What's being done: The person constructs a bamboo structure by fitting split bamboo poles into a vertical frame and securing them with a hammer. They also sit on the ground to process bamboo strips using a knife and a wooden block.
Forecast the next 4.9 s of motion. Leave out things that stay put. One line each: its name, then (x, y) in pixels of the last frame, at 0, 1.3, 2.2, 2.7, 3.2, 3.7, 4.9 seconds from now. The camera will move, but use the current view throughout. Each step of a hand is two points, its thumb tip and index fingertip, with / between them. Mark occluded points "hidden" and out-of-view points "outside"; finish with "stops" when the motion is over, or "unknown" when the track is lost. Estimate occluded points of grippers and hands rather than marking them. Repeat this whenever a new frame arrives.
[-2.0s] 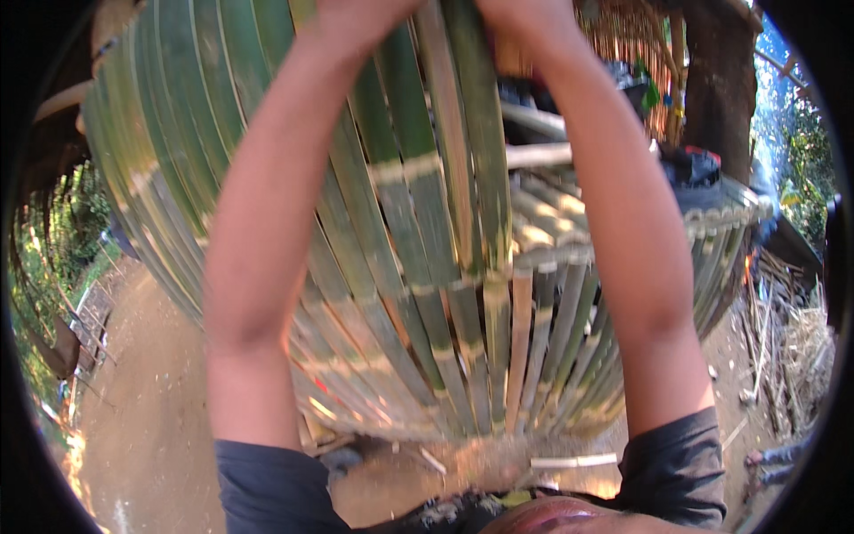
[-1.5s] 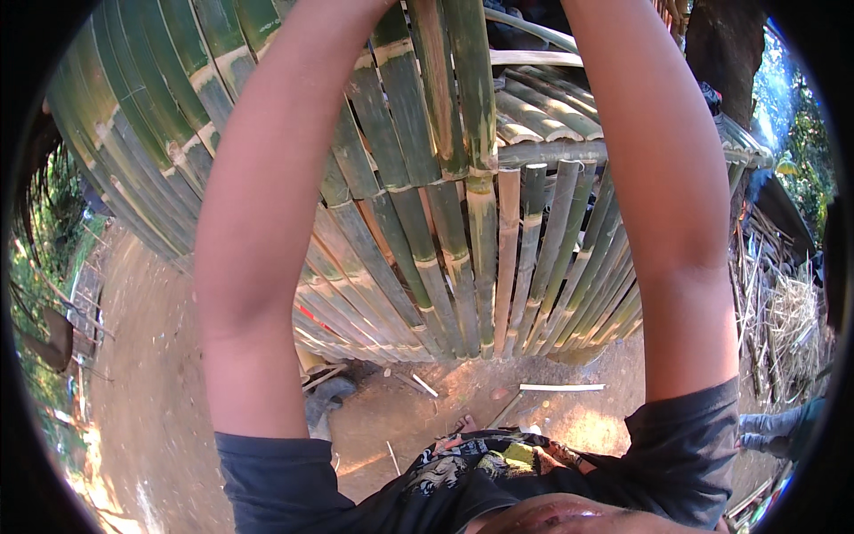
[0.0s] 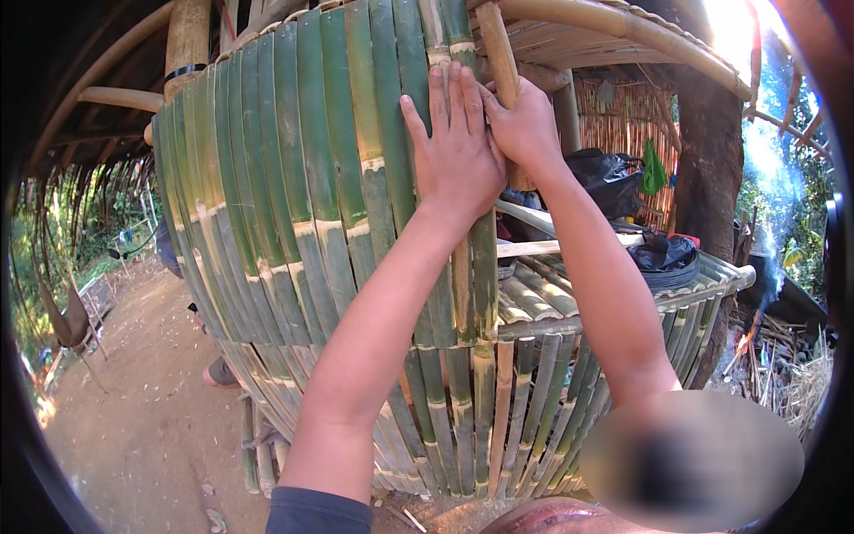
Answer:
wooden-handled hatchet hammer: (499, 56) (510, 27) (527, 13) (528, 9) (505, 22) (520, 23) (532, 19)
right hand: (470, 89)/(493, 92) (506, 52)/(519, 58) (510, 29)/(525, 37) (516, 26)/(531, 30) (509, 58)/(524, 58) (509, 40)/(522, 43) (516, 37)/(530, 41)

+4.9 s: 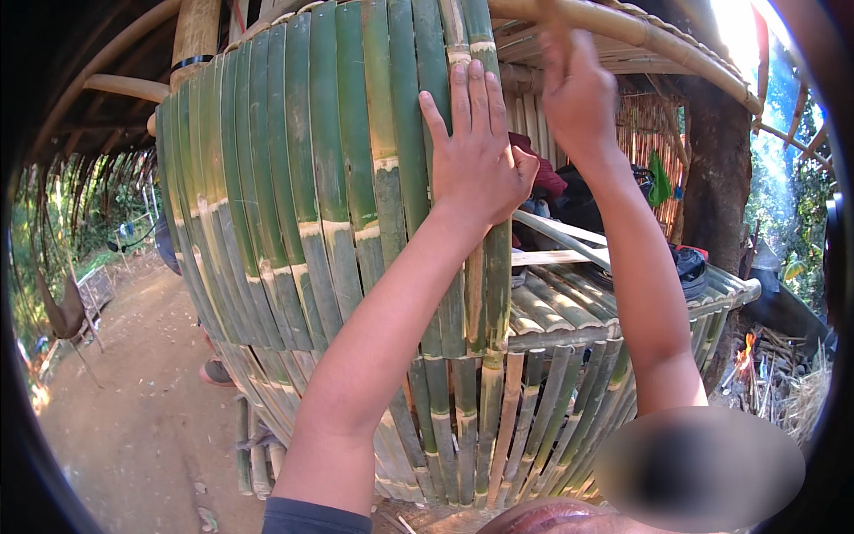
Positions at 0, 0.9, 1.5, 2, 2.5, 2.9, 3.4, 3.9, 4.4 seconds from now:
wooden-handled hatchet hammer: (554, 21) (600, 67) outside (576, 509) outside outside outside outside hidden
right hand: (538, 38)/(551, 44) (590, 111)/(591, 114) outside (568, 530)/(571, 533) outside outside outside outside outside

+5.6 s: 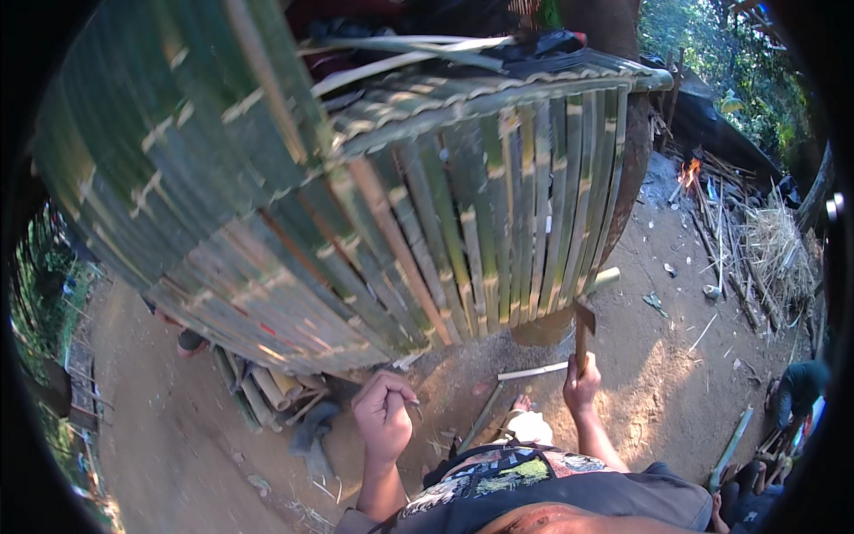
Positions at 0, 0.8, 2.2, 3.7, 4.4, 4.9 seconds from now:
wooden-handled hatchet hammer: (582, 342) (628, 326) (638, 294) (509, 30) stops
green split bamboo slat: (427, 51) (427, 51) (427, 51) (395, 45) (450, 33) (395, 34)
left hand: (395, 391)/(406, 395) (529, 42)/(536, 43) (551, 36)/(546, 34) (387, 326)/(391, 322) (400, 294)/(402, 292) (411, 237)/(412, 233)
right hand: (574, 359)/(577, 359) (619, 342)/(619, 346) (624, 311)/(620, 317) (416, 49)/(434, 51) (523, 143)/(533, 124) (449, 173)/(444, 148)

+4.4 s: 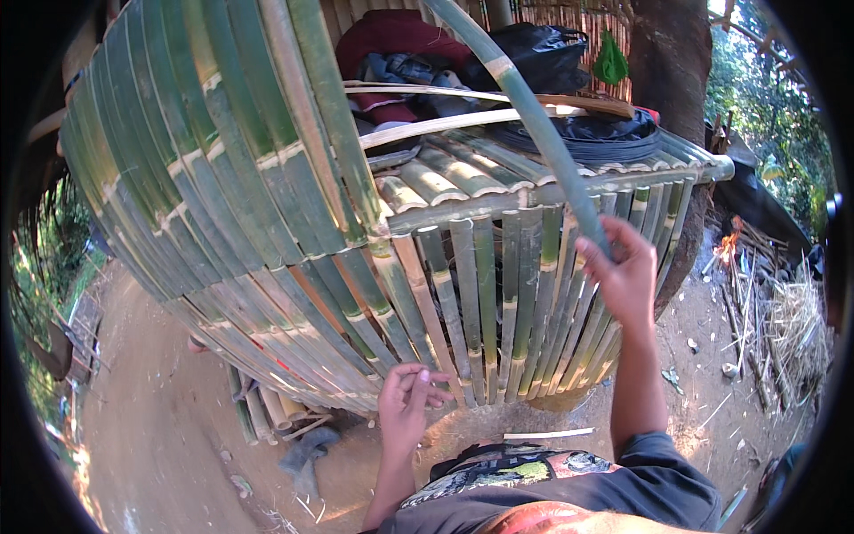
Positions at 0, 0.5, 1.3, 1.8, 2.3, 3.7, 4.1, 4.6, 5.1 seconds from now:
green split bamboo slat: (526, 104) (468, 107) (386, 74) (392, 94) (377, 100) (369, 31) (360, 26) (369, 78) (348, 35)
left hand: (424, 372)/(426, 369) (446, 327)/(448, 320) (411, 259)/(406, 249) (426, 269)/(421, 266) (438, 273)/(432, 275) (419, 238)/(418, 235) (435, 234)/(425, 233) (441, 262)/(438, 270) (408, 245)/(403, 238)
right hand: (581, 240)/(594, 217) (499, 274)/(499, 241) (383, 96)/(389, 75) (386, 128)/(395, 103) (374, 141)/(376, 99) (383, 140)/(392, 102) (390, 147)/(377, 72) stops

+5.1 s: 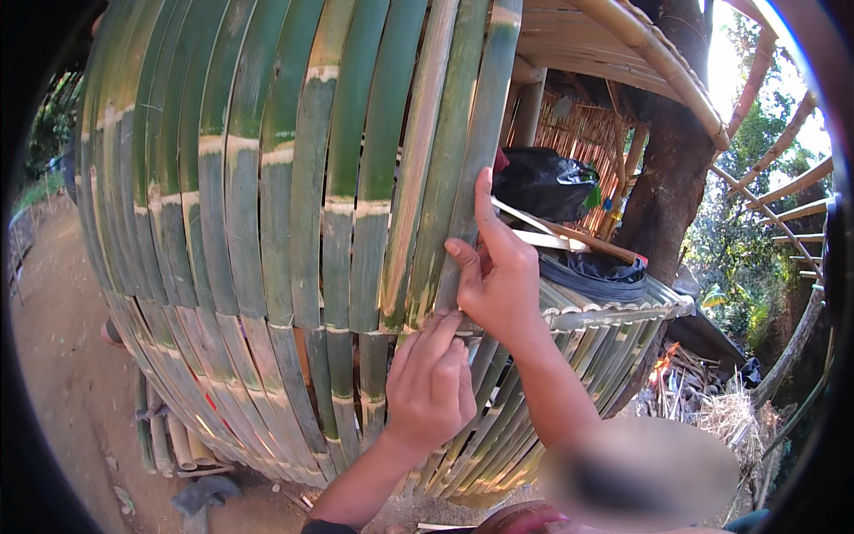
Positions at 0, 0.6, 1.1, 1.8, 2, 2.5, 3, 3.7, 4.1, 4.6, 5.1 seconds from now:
green split bamboo slat: (488, 120) (478, 96) (437, 128) (485, 74) (542, 86) (307, 478) outside hidden hidden hidden hidden
left hand: (457, 347)/(457, 340) (479, 29)/(460, 57) (485, 27)/(434, 17) outside outside (382, 516)/(392, 501) outside unknown
right hand: (452, 247)/(483, 171) (442, 247)/(479, 170) (420, 244)/(467, 173) (449, 261)/(436, 225) (491, 298)/(463, 277) outside outside outside unknown

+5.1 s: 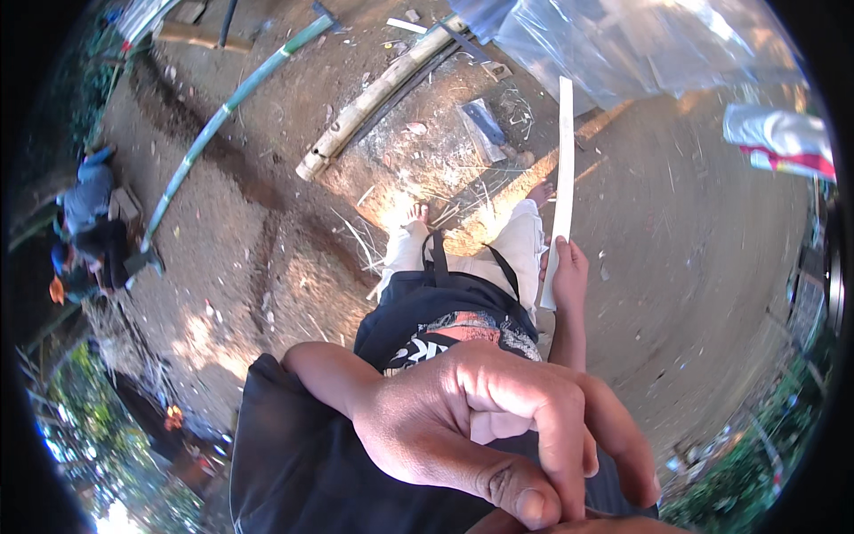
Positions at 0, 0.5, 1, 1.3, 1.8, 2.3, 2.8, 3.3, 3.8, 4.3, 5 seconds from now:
green split bamboo slat: (564, 187) (554, 160) (500, 168) (489, 174) (506, 151) (516, 143) (510, 149) (502, 156) (514, 149) (515, 150) (480, 164)
machete knife: (488, 127) (488, 127) (488, 127) (488, 127) (524, 128) (514, 152) (513, 152) (508, 146) (503, 140) (500, 149) (519, 123)
left hand: (514, 504)/(561, 508) (615, 214)/(610, 197) (508, 184)/(518, 190) (462, 214)/(484, 210) (475, 154)/(488, 157) (490, 155)/(498, 155) (488, 170)/(497, 173) (476, 185)/(488, 180) (496, 171)/(501, 170) (495, 171)/(500, 169) (435, 186)/(452, 194)
right hand: (562, 239)/(546, 245) (570, 177)/(562, 191) (502, 177)/(505, 193) (509, 168)/(510, 147) (529, 153)/(531, 154) (522, 170)/(520, 160) (521, 173)/(517, 163) (518, 164)/(514, 158) (519, 162)/(518, 151) (518, 164)/(517, 155) (522, 146)/(528, 142)

